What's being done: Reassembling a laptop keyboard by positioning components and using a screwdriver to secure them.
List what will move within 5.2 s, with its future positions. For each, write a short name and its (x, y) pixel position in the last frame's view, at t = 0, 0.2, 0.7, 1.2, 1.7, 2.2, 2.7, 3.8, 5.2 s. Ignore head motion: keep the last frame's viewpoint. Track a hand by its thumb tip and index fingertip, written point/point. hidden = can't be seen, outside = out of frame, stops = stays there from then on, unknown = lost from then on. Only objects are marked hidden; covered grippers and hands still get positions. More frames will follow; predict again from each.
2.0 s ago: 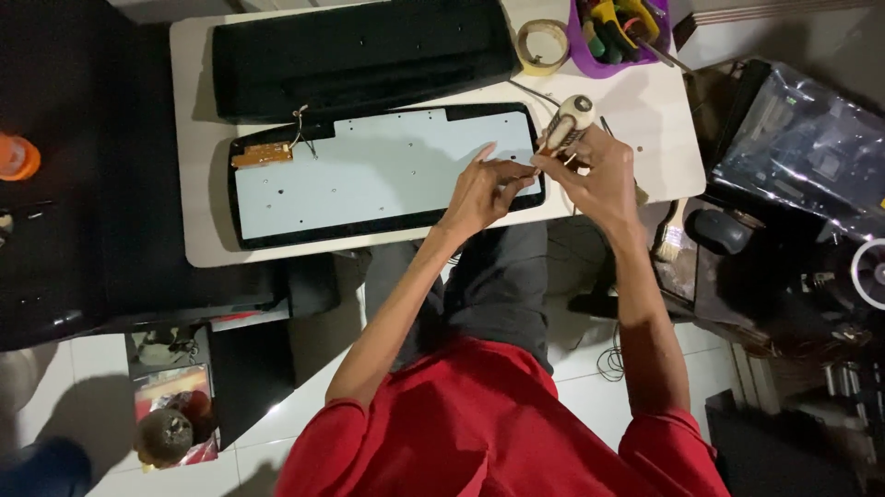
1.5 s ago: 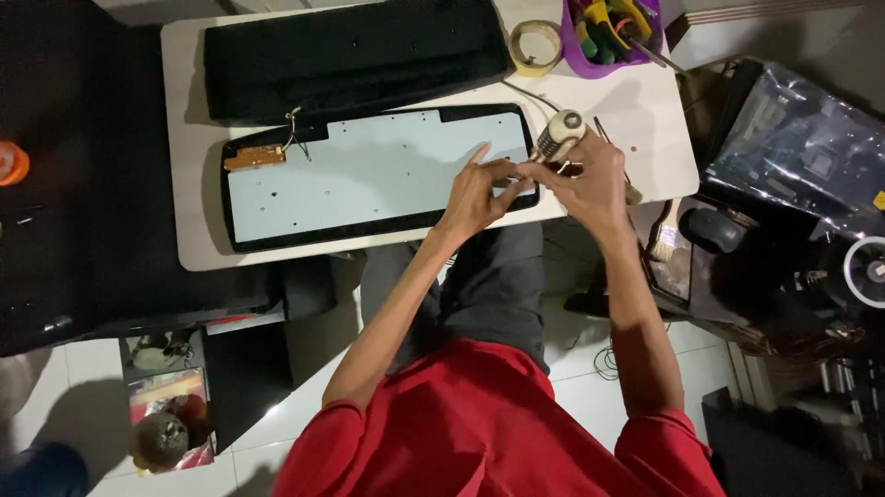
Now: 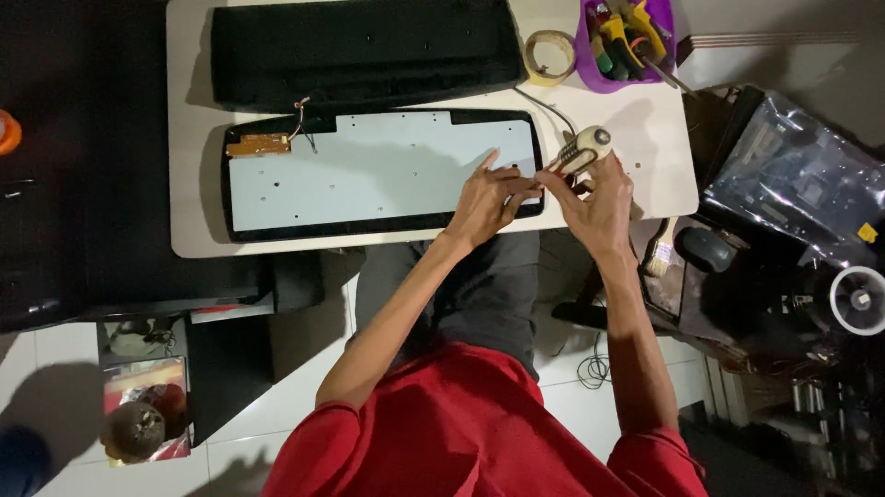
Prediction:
large screwdriver with flag-patterned handle: (577, 153) (574, 157) (573, 163) (566, 170) (691, 210) (691, 233) (606, 192) (693, 181) (390, 175)
dark flat-handled brush: (653, 189) (653, 189) (653, 189) (653, 189) (653, 189) (653, 189) (653, 189) (678, 154) (597, 191)
left hand: (530, 190)/(536, 185) (529, 191)/(534, 186) (534, 194)/(529, 195) (529, 196)/(528, 192) (533, 126)/(547, 116) (543, 136)/(543, 137) (536, 119)/(541, 103) (495, 188)/(490, 206) (352, 258)/(352, 248)
right hand: (541, 175)/(566, 138) (545, 184)/(553, 151) (539, 190)/(548, 167) (539, 190)/(546, 166) (632, 205)/(638, 198) (654, 235)/(655, 224) (599, 204)/(619, 192) (659, 185)/(658, 196) (357, 191)/(364, 205)

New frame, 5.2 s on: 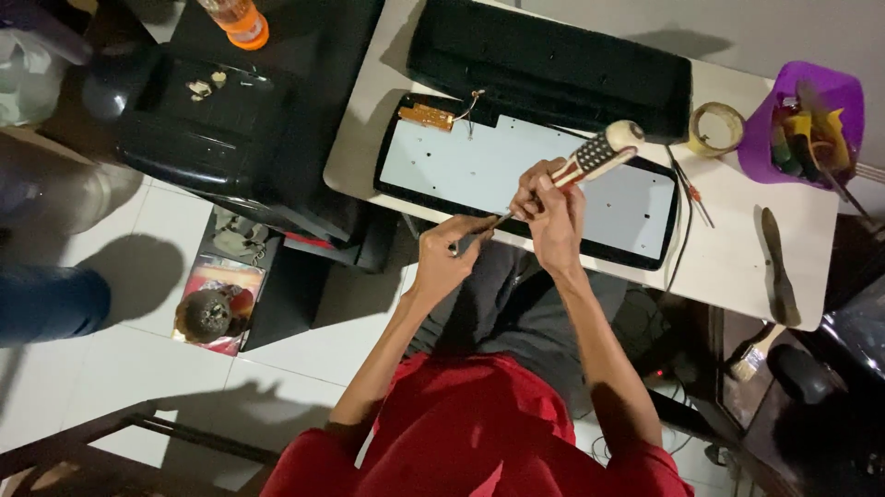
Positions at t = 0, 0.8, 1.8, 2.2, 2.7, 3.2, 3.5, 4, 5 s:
large screwdriver with flag-patterned handle: (570, 168) (466, 134) (438, 117) (437, 125) (426, 119) (426, 122) (423, 128) (436, 123) (430, 125)
left hand: (488, 229)/(495, 220) (438, 189)/(441, 174) (424, 186)/(430, 164) (431, 177)/(430, 166) (436, 175)/(433, 163) (429, 176)/(429, 172) (437, 177)/(433, 169) stops
right hand: (541, 170)/(537, 185) (445, 157)/(462, 135) (427, 149)/(443, 135) (416, 152)/(434, 125) stops

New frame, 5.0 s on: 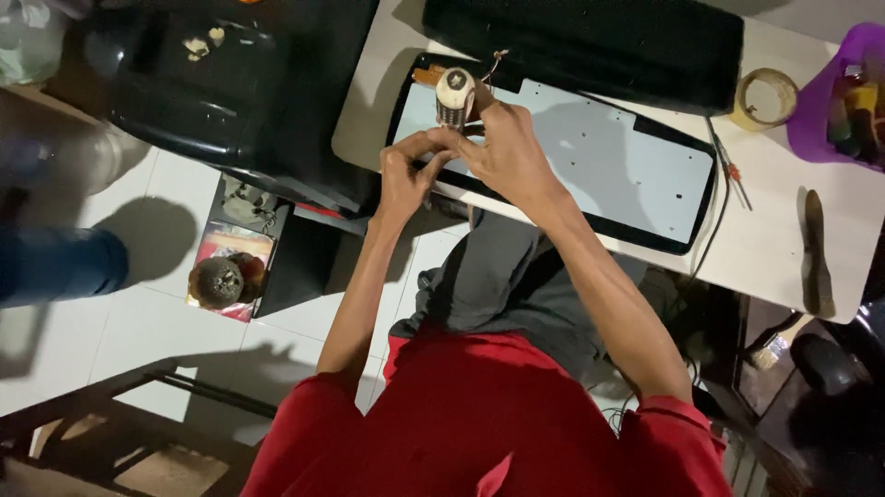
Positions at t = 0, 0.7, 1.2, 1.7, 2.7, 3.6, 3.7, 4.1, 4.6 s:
large screwdriver with flag-patterned handle: (452, 105) (450, 113) (476, 93) (770, 176) (791, 236) stops
black keyboard back cover: (584, 46) (584, 46) (584, 46) (584, 46) (583, 35) (611, 23) (613, 24) (612, 24) (619, 25)
left hand: (448, 159)/(452, 148) (453, 155)/(454, 150) (462, 160)/(458, 142) (465, 190)/(433, 119) outside (440, 1)/outside (440, 2)/outside (440, 7)/outside (438, 1)/outside
right hand: (434, 135)/(450, 101) (438, 142)/(450, 99) (452, 139)/(460, 119) (720, 200)/(734, 189) (730, 123)/(735, 115) (734, 143)/(744, 137) (733, 143)/(745, 137) (733, 141)/(746, 135) (734, 138)/(756, 135)

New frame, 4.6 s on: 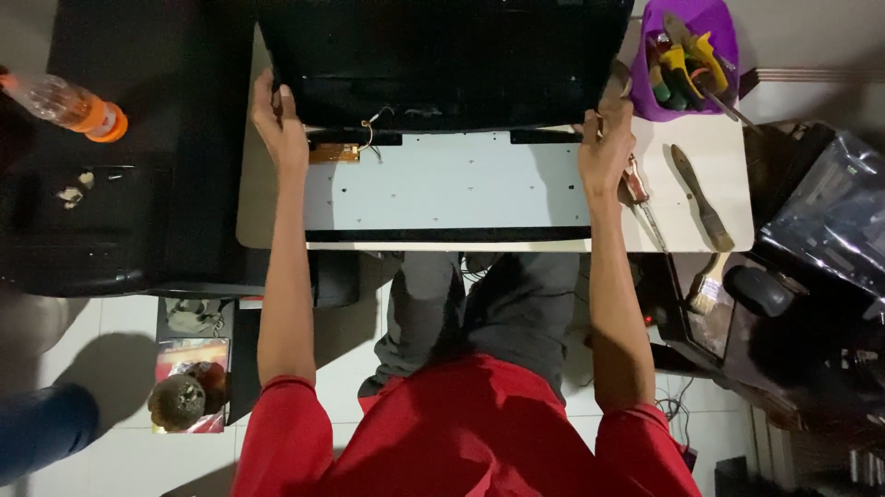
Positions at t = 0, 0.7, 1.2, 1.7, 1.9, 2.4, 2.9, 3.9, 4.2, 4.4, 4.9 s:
black keyboard back cover: (444, 58) (446, 64) (447, 64) (445, 65) (443, 65) (442, 70) (445, 82) (438, 81) stops
left hand: (286, 87)/(276, 64) (279, 85)/(271, 61) (277, 88)/(265, 62) (278, 89)/(267, 66) (277, 89)/(268, 65) (272, 89)/(268, 69) (254, 93)/(260, 69) (256, 90)/(262, 63) (260, 92)/(249, 75) (256, 84)/(248, 73) (245, 73)/(234, 69)

